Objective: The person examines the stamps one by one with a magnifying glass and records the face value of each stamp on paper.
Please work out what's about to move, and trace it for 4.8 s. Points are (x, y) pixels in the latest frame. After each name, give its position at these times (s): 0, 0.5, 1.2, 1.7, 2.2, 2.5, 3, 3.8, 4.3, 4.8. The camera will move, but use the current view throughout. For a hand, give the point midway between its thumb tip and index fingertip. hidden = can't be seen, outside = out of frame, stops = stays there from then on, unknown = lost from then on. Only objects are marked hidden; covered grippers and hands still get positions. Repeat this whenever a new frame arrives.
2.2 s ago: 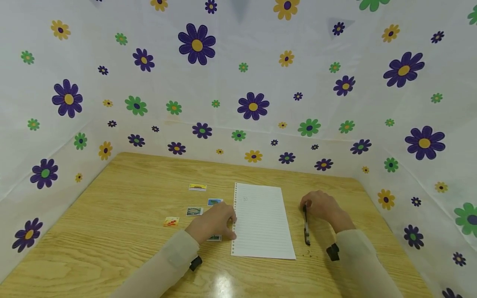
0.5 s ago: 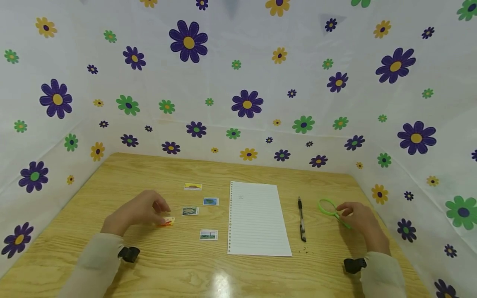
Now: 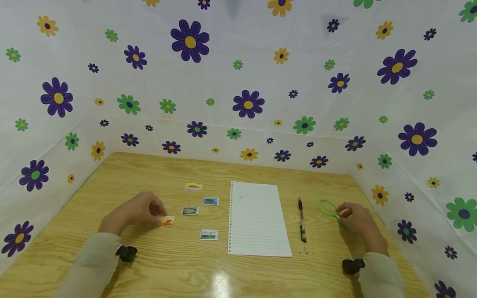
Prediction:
green magnifying glass: (335, 214) (330, 211) (283, 198) (248, 202) (212, 211) (199, 214) (188, 218) (181, 222) (184, 222) (185, 221)
right hand: (337, 213) (333, 210) (287, 198) (251, 201) (220, 207) (207, 211) (197, 214) (190, 217) stops

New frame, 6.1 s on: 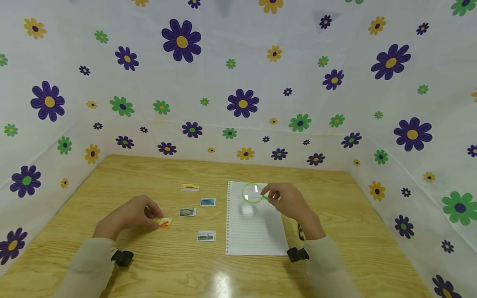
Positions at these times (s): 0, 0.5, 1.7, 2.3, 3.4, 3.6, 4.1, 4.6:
green magnifying glass: (262, 196) (303, 194) (333, 211) (334, 212) hidden hidden (336, 213) (336, 213)
black pen: (300, 229) (300, 229) (300, 229) (300, 229) (300, 229) (300, 229) (300, 219) (293, 219)
left hand: (164, 221) (164, 222) (164, 221) (164, 221) (225, 216) (231, 220) (233, 225) (233, 225)
right hand: (266, 197) (305, 196) (336, 209) (336, 211) (305, 203) (301, 203) stops

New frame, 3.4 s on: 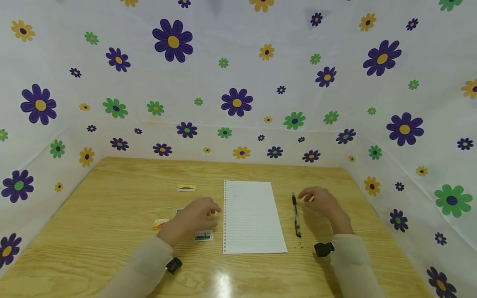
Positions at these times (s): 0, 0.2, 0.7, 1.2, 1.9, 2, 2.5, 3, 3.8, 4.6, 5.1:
black pen: (296, 215) (296, 215) (295, 216) (288, 216) (287, 217) (288, 215) (282, 181) (272, 175) (262, 180) stops
left hand: (221, 216) (228, 219) (230, 225) stops
right hand: (301, 200) (297, 200) (294, 199) (296, 200) (295, 203) (294, 202) (282, 190) (266, 185) (250, 188) stops

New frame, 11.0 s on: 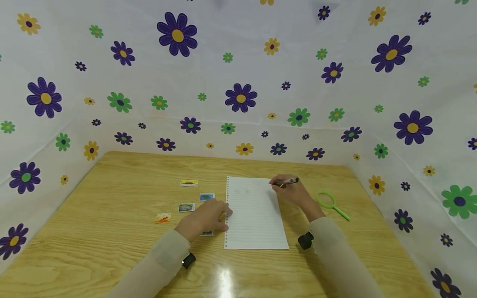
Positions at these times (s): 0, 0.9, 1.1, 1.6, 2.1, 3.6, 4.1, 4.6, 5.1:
black pen: (285, 182) (294, 207) (296, 208) (298, 213) (302, 216) stops
left hand: (232, 219) (232, 220) (232, 220) (232, 219) (232, 219) (233, 219) (226, 209) (210, 198) (204, 197)
right hand: (271, 185) (289, 191) (293, 192) (294, 194) (296, 196) (296, 197) (303, 193) (317, 194) (328, 200)

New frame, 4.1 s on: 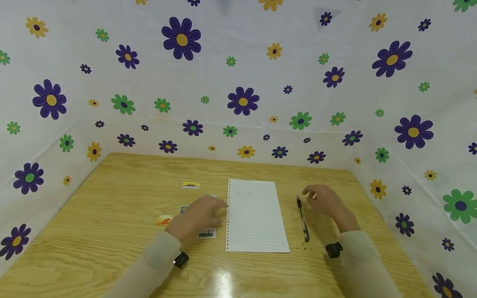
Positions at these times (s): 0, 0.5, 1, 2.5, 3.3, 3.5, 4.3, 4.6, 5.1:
green magnifying glass: (334, 210) (334, 210) (334, 210) (334, 210) (322, 203) (314, 201) (278, 193) (270, 192) (257, 190)
left hand: (227, 211) (212, 200) (206, 199) stops
right hand: (304, 196) (318, 197) (329, 202) (335, 210) (324, 203) (316, 200) (282, 191) (274, 191) (260, 190)

